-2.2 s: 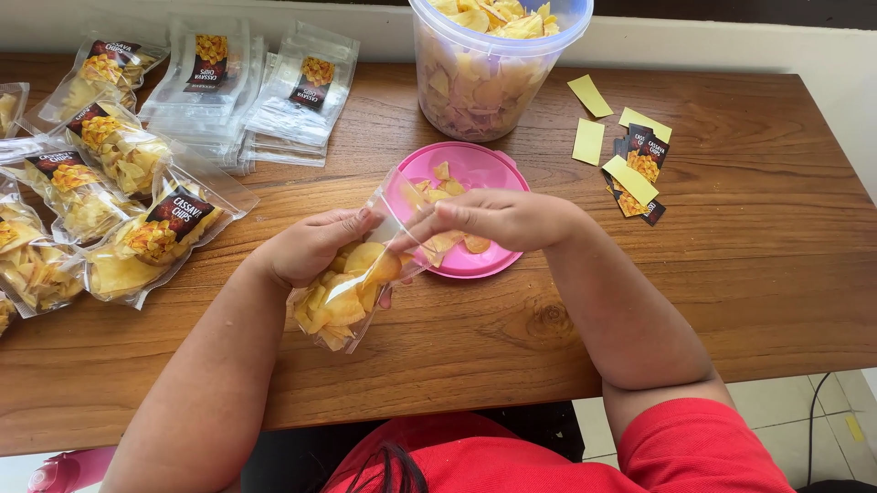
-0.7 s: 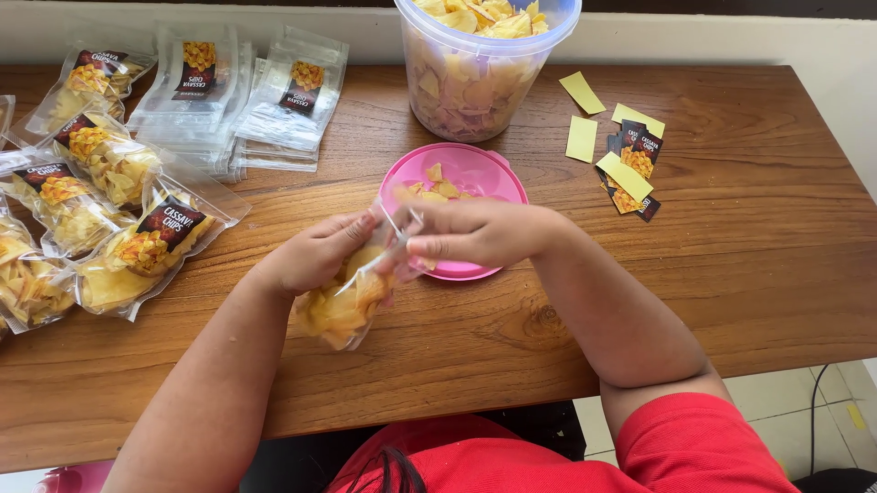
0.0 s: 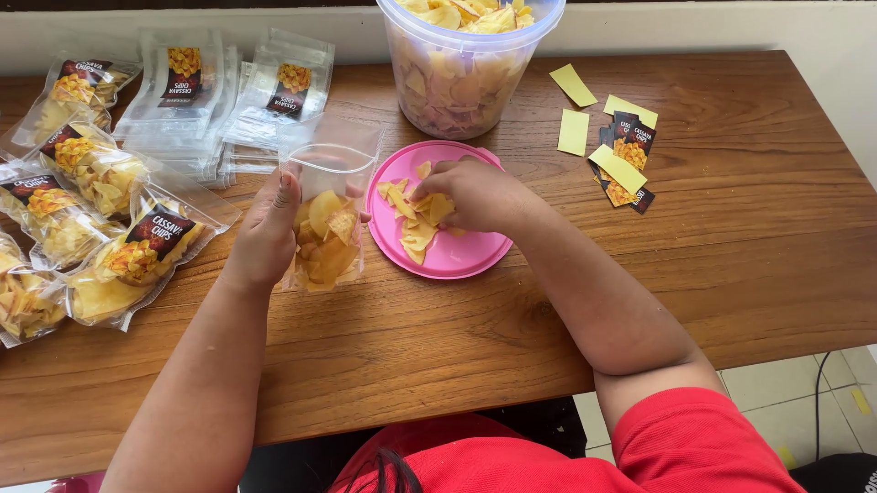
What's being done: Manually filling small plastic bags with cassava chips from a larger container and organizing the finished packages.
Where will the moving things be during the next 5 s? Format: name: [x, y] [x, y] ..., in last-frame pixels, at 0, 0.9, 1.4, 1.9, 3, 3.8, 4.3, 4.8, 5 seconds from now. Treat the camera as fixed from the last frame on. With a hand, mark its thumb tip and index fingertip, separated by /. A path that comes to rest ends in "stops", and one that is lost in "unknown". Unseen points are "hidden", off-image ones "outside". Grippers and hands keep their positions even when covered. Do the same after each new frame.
clear plastic zip bag of chips: [330, 212] [331, 212] [330, 214] [331, 213] [356, 265] [348, 280] [337, 293] stops
small stack of cassava chips: [433, 208] [439, 202] [438, 201] [447, 206] [421, 204] [408, 234] [386, 263] [382, 274] hidden
left hand: [289, 176]/[344, 161] [288, 177]/[340, 165] [293, 178]/[346, 163] [293, 181]/[341, 168] [344, 232]/[381, 234] [353, 227]/[387, 280] [356, 230]/[369, 310] [353, 215]/[395, 259] [350, 216]/[388, 264]
right hand: [445, 224]/[421, 200] [459, 194]/[435, 173] [443, 212]/[424, 187] [446, 207]/[437, 187] [415, 221]/[416, 187] [409, 245]/[407, 221] [383, 257]/[399, 268] [402, 256]/[397, 263] [407, 250]/[396, 254]

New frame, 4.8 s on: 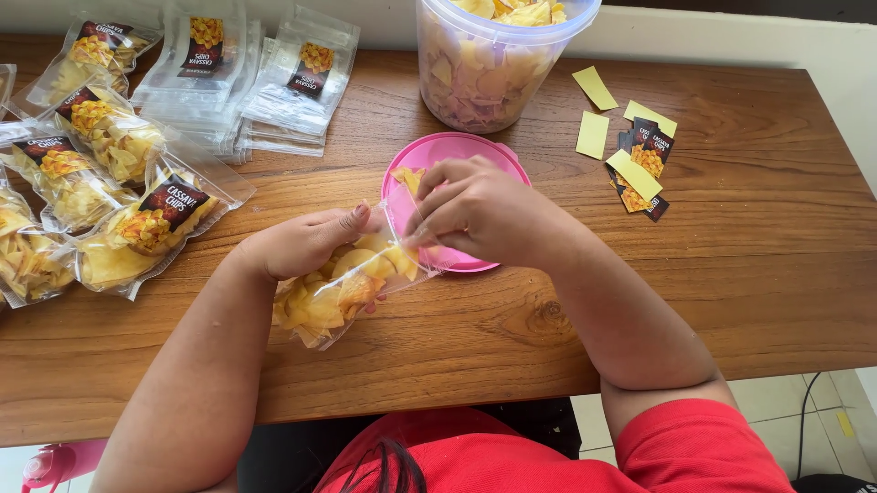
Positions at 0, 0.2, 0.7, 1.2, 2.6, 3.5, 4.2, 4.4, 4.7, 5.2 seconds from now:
clear plastic zip bag of chips: [351, 274] [352, 270] [353, 245] [336, 227] stops
handful of cassava chips: hidden hidden [464, 205] [462, 199] [428, 214] [442, 214] [442, 216] [439, 221] [441, 227] [454, 196]
left hand: [373, 199]/[410, 247] [370, 199]/[403, 251] [375, 252]/[388, 213] [352, 233]/[367, 189] [356, 237]/[372, 187] [347, 236]/[362, 184] stops
right hand: [420, 244]/[414, 251] [426, 238]/[416, 241] [478, 246]/[460, 197] [477, 212]/[458, 188] [454, 230]/[444, 214] [454, 232]/[434, 201] [448, 235]/[439, 208] [439, 228]/[442, 214] [443, 239]/[449, 230] [454, 205]/[452, 196]

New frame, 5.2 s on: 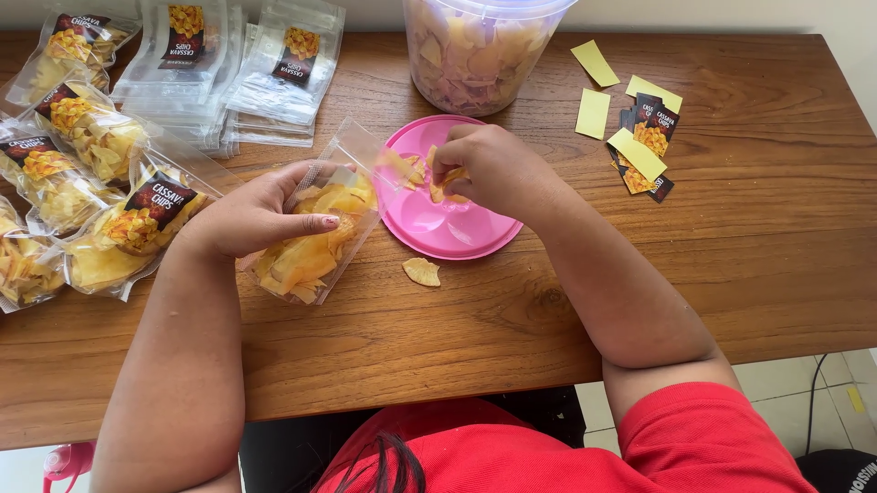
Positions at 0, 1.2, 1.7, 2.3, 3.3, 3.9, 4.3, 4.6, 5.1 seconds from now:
clear plastic zip bag of chips: [325, 219] [324, 220] [324, 221] [322, 218] [323, 220] [324, 212] [324, 214] [329, 224] [353, 222]
handful of cassava chips: [447, 182] [440, 180] [448, 169] [449, 161] [464, 182] [408, 262] [404, 272] [460, 187] [415, 167]
pale fan-shaped cassava chip: [422, 271] [422, 271] [422, 271] [422, 271] [422, 271] [411, 274] [408, 283] [454, 201] hidden
left hand: [338, 229]/[351, 176] [338, 228]/[349, 177] [340, 227]/[354, 176] [336, 228]/[350, 178] [340, 227]/[351, 174] [336, 226]/[347, 168] [334, 225]/[349, 165] [336, 222]/[356, 172] [355, 257]/[365, 176]
right hand: [448, 192]/[445, 183] [454, 196]/[432, 168] [454, 189]/[434, 157] [460, 176]/[438, 148] [473, 191]/[467, 170] [428, 274]/[407, 245] [423, 279]/[397, 259] [471, 202]/[453, 171] [411, 175]/[416, 167]

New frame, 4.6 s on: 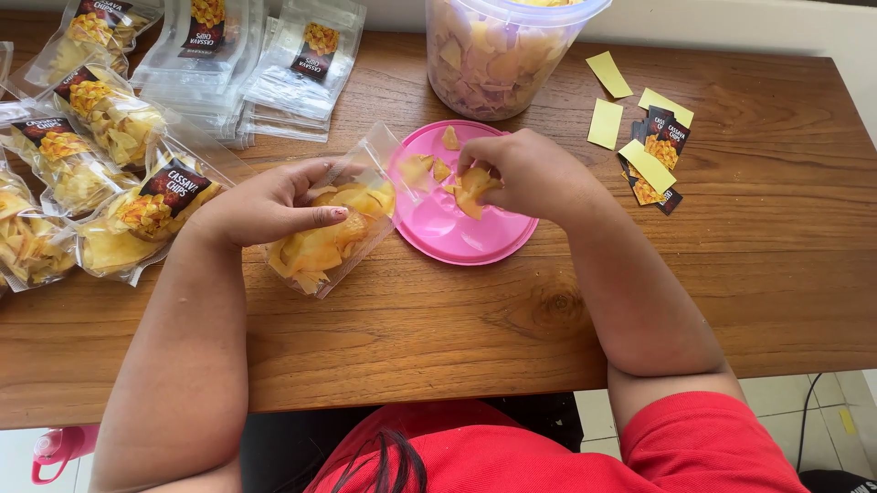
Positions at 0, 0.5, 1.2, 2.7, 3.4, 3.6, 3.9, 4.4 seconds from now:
clear plastic zip bag of chips: [343, 219] [366, 219] [369, 224] [361, 242] [353, 251] [352, 252] [356, 257] [360, 257]
handful of cassava chips: [473, 189] [433, 166] [399, 190] hidden hidden hidden hidden hidden
left hand: [350, 217]/[371, 169] [367, 253]/[380, 173] [395, 274]/[397, 169] [367, 205]/[402, 189] [380, 279]/[391, 203] [378, 279]/[388, 205] [382, 278]/[392, 206] [382, 237]/[396, 200]
right hand: [483, 204]/[467, 172] [428, 174]/[434, 167] [409, 184]/[428, 197] [392, 219]/[406, 219] [385, 227]/[394, 232] [381, 224]/[395, 232] [408, 232]/[378, 227] [398, 243]/[405, 239]

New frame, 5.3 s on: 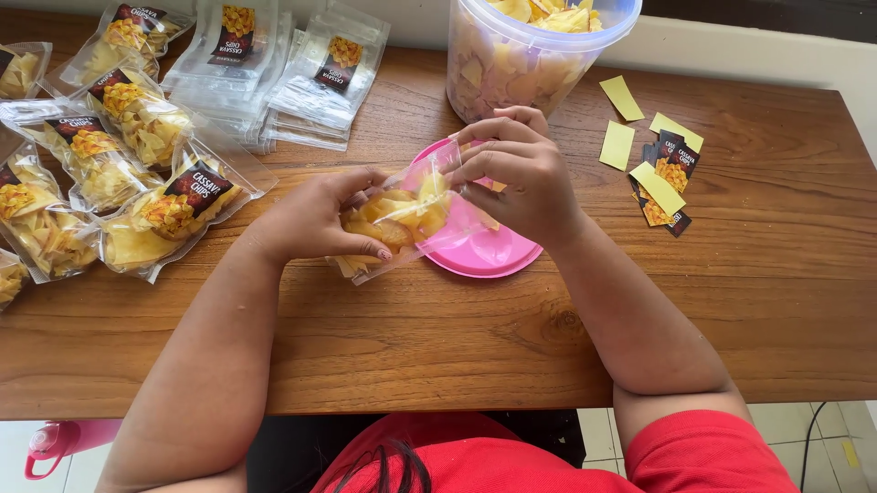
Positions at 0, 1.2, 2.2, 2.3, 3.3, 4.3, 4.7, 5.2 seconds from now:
clear plastic zip bag of chips: [400, 215] [402, 218] [409, 236] [410, 235] [404, 178] [390, 212] [396, 220] [398, 228]
flat oval cassava chip: hidden hidden hidden hidden [480, 208] [463, 193] [442, 213] [424, 228]
left hand: [391, 261]/[389, 188] [392, 261]/[407, 186] [412, 256]/[424, 201] [414, 256]/[426, 202] [399, 216]/[381, 167] [384, 196]/[388, 196] [388, 203]/[387, 197] [397, 201]/[395, 213]
right hand: [450, 183]/[454, 191] [445, 192]/[458, 209] [432, 205]/[445, 197] [432, 203]/[445, 195] [490, 223]/[491, 204] [489, 183]/[482, 178] [463, 208]/[457, 194] [436, 231]/[445, 209]

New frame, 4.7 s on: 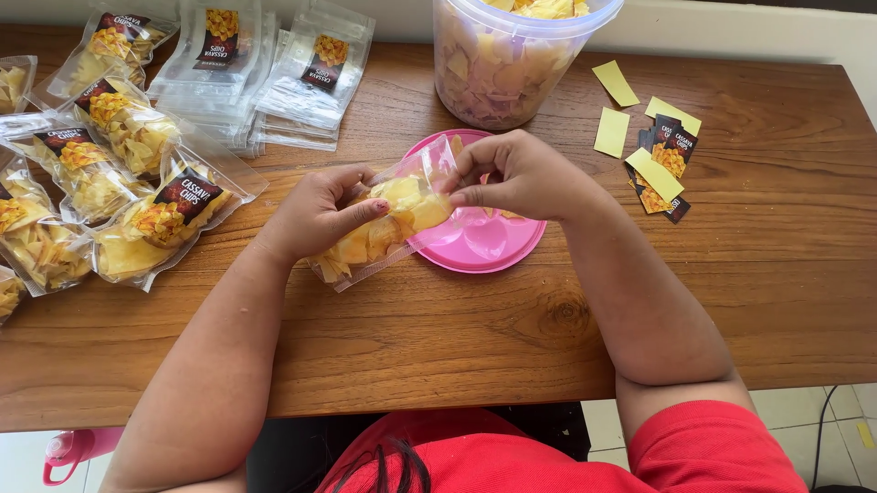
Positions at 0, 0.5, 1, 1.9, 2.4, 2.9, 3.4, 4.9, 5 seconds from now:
clear plastic zip bag of chips: [386, 219] [389, 227] [391, 223] [397, 221] [390, 214] [391, 219] [388, 201] [378, 185] [377, 186]
flat oval cassava chip: [430, 210] [414, 226] hidden hidden hidden hidden hidden hidden hidden
left hand: [377, 202]/[377, 196] [387, 200]/[386, 212] [393, 207]/[390, 200] [376, 208]/[387, 187] [375, 202]/[376, 182] [365, 185]/[392, 164] [359, 178]/[381, 171] [350, 179]/[360, 174] [349, 180]/[360, 173]
right hand: [451, 204]/[445, 190] [426, 229]/[435, 206] [423, 236]/[428, 211] [436, 234]/[435, 204] [467, 169]/[429, 173] [433, 191]/[402, 192] [453, 173]/[432, 191] [505, 208]/[507, 186] [498, 209]/[496, 176]

